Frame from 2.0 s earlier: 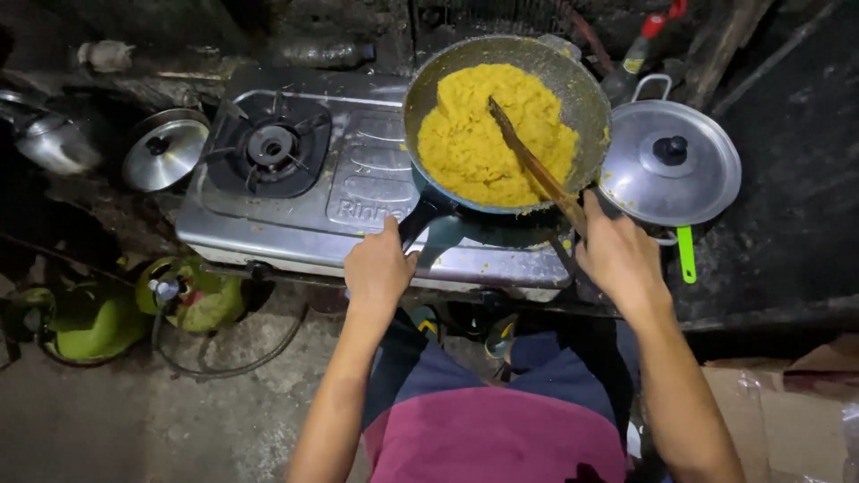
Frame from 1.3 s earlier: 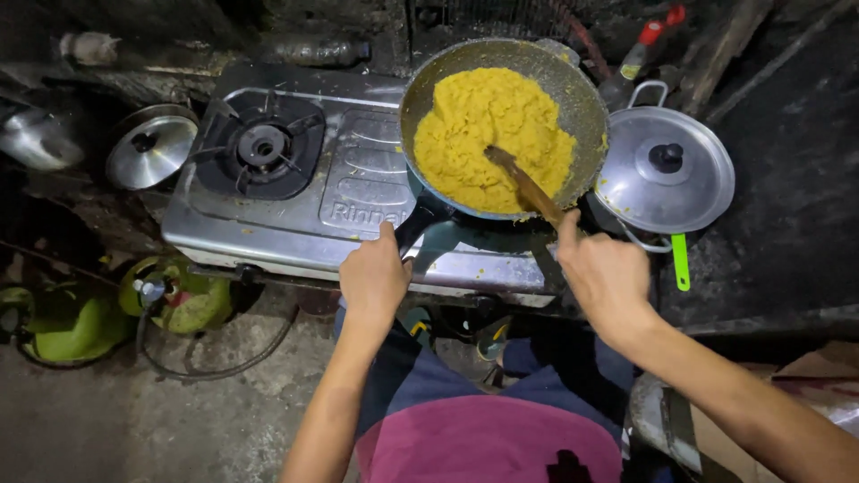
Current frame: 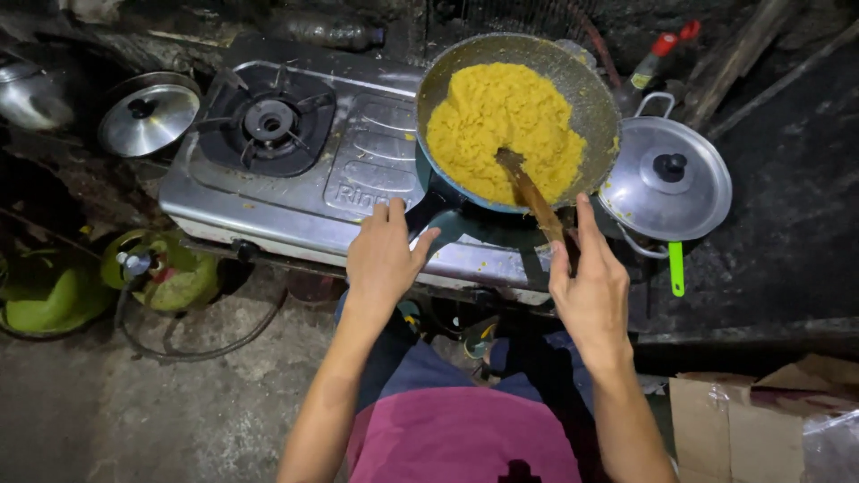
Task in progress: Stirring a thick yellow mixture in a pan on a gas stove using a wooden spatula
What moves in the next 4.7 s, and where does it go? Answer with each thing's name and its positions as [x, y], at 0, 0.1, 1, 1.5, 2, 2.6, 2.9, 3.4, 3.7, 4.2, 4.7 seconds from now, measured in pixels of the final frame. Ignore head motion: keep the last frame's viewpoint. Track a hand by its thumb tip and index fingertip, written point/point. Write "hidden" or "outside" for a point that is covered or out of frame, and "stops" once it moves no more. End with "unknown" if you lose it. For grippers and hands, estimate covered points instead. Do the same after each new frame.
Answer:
wooden spatula: [537, 205] [539, 207] [532, 199] [530, 201] [537, 202] [538, 202] [537, 200] [540, 202] [547, 206] [576, 212] [573, 206]
left hand: [438, 234]/[401, 212] [433, 243]/[397, 200] outside/[652, 229] unknown
right hand: [562, 245]/[583, 196] [562, 247]/[585, 195] [559, 248]/[573, 199] [559, 241]/[580, 194] [569, 249]/[595, 199] [553, 242]/[578, 209] [553, 240]/[576, 207] [553, 241]/[581, 207] [558, 240]/[583, 210] [609, 255]/[629, 220] [598, 248]/[615, 222]

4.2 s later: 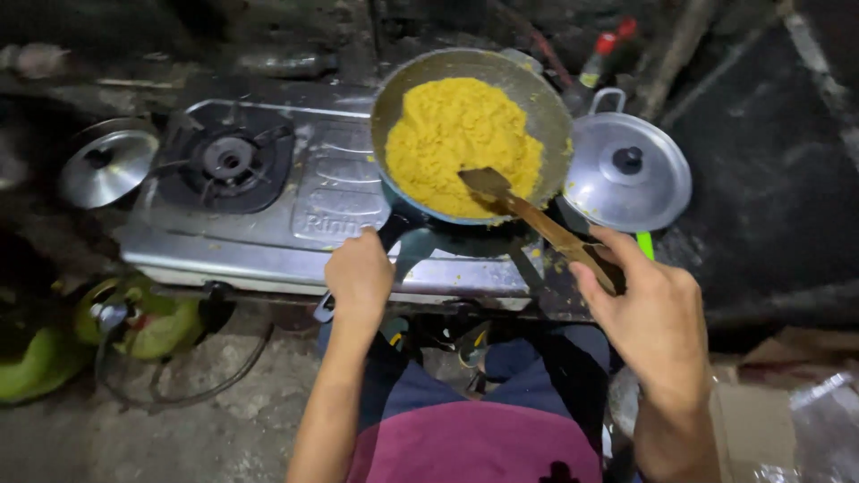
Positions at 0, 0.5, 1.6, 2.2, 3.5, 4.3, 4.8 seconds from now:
wooden spatula: [540, 224] [535, 219] [524, 164] [498, 136] [473, 193] [498, 186] [486, 169]
left hand: [372, 258]/[370, 250] [374, 255]/[370, 246] [375, 270]/[374, 259] [377, 273]/[374, 256] [385, 270]/[371, 248] stops
right hand: [576, 264]/[591, 227] [565, 259]/[578, 231] [570, 204]/[587, 181] [539, 172]/[549, 147] [500, 224]/[503, 201] [516, 219]/[531, 173] [499, 202]/[516, 167]

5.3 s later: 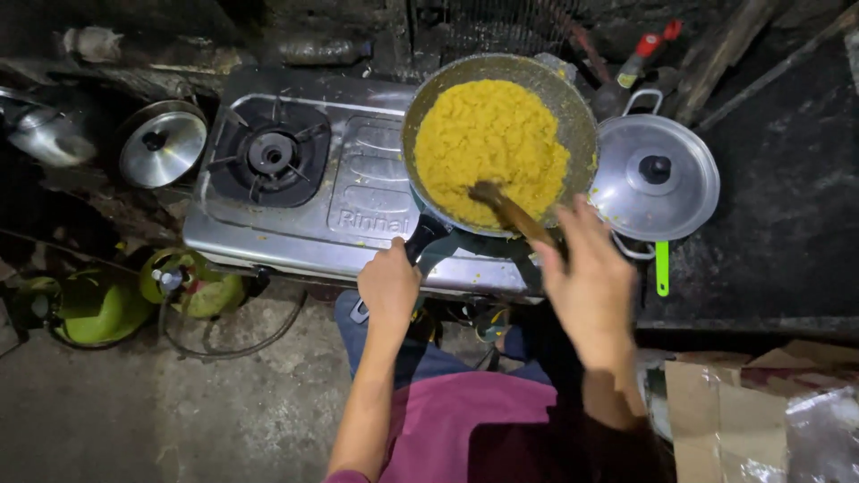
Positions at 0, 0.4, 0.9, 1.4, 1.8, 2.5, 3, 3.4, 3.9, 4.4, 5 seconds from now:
wooden spatula: [521, 220] [537, 200] [494, 214] [535, 236] [530, 224] [527, 222] [540, 225] [523, 209] [517, 194] [539, 228] [542, 214]
right hand: [534, 246]/[556, 210] [557, 213]/[579, 173] [519, 229]/[535, 202] [567, 258]/[582, 225] [554, 256]/[558, 236] [546, 249]/[558, 219] [562, 278]/[574, 239] [543, 252]/[539, 229] [523, 235]/[528, 204] [566, 270]/[566, 242] [596, 234]/[591, 210]

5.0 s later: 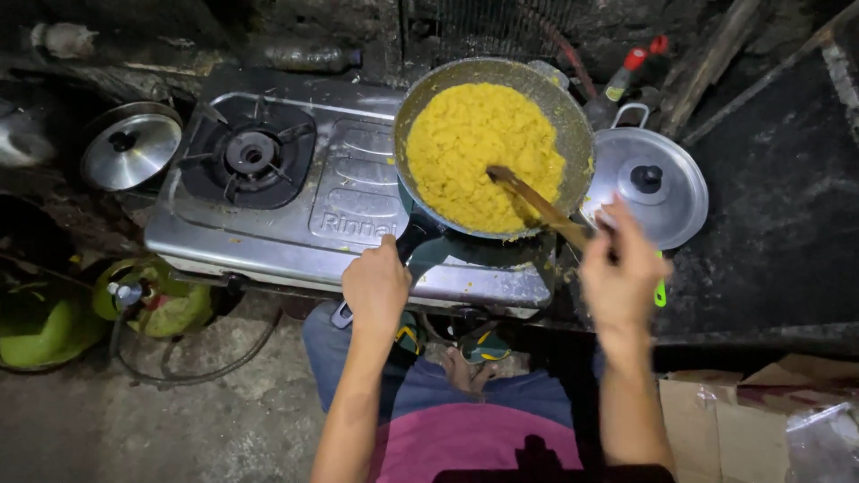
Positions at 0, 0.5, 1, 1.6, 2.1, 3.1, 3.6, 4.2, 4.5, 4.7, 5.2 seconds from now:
wooden spatula: [548, 211] [522, 186] [550, 220] [539, 209] [518, 191] [528, 206] [513, 186] [523, 183] [534, 188] [541, 200] [541, 219]
right hand: [606, 233]/[602, 206] [555, 211]/[549, 177] [610, 248]/[598, 212] [593, 240]/[575, 214] [551, 223]/[540, 199] [574, 238]/[573, 198] [546, 205]/[541, 170] [540, 202]/[555, 167] [547, 240]/[561, 199] [550, 244]/[568, 220] [549, 274]/[547, 262]

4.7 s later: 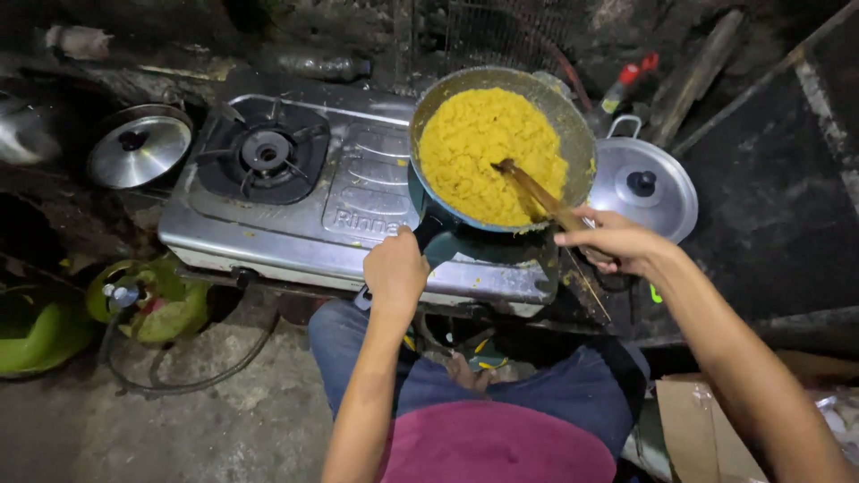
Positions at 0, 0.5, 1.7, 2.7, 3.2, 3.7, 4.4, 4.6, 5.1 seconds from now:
wooden spatula: [548, 203] [548, 220] [587, 177] [655, 165] [673, 169] [563, 197] [556, 201] [546, 217] [537, 217]
right hand: [557, 243]/[572, 222] [556, 271]/[553, 261] [636, 258]/[647, 271] [763, 229]/[766, 211] [767, 235]/[777, 235] [632, 269]/[638, 277] [600, 272]/[608, 286] [604, 295]/[607, 303] [598, 294]/[601, 298]

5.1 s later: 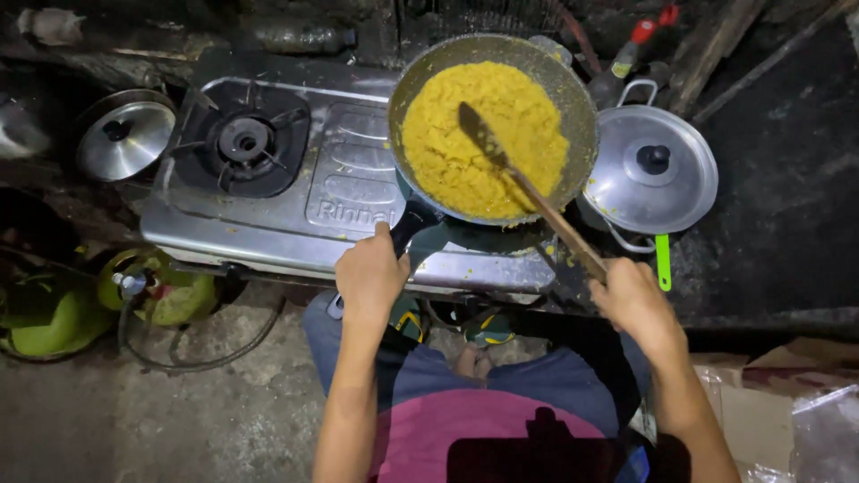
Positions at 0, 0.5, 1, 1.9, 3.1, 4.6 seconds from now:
wooden spatula: [534, 197] [593, 167] [543, 185] [592, 169] [575, 173] [552, 181]
right hand: [600, 282]/[604, 284] [645, 253]/[652, 233] [601, 271]/[605, 277] [650, 244]/[634, 233] [633, 246]/[606, 234] [604, 274]/[597, 258]

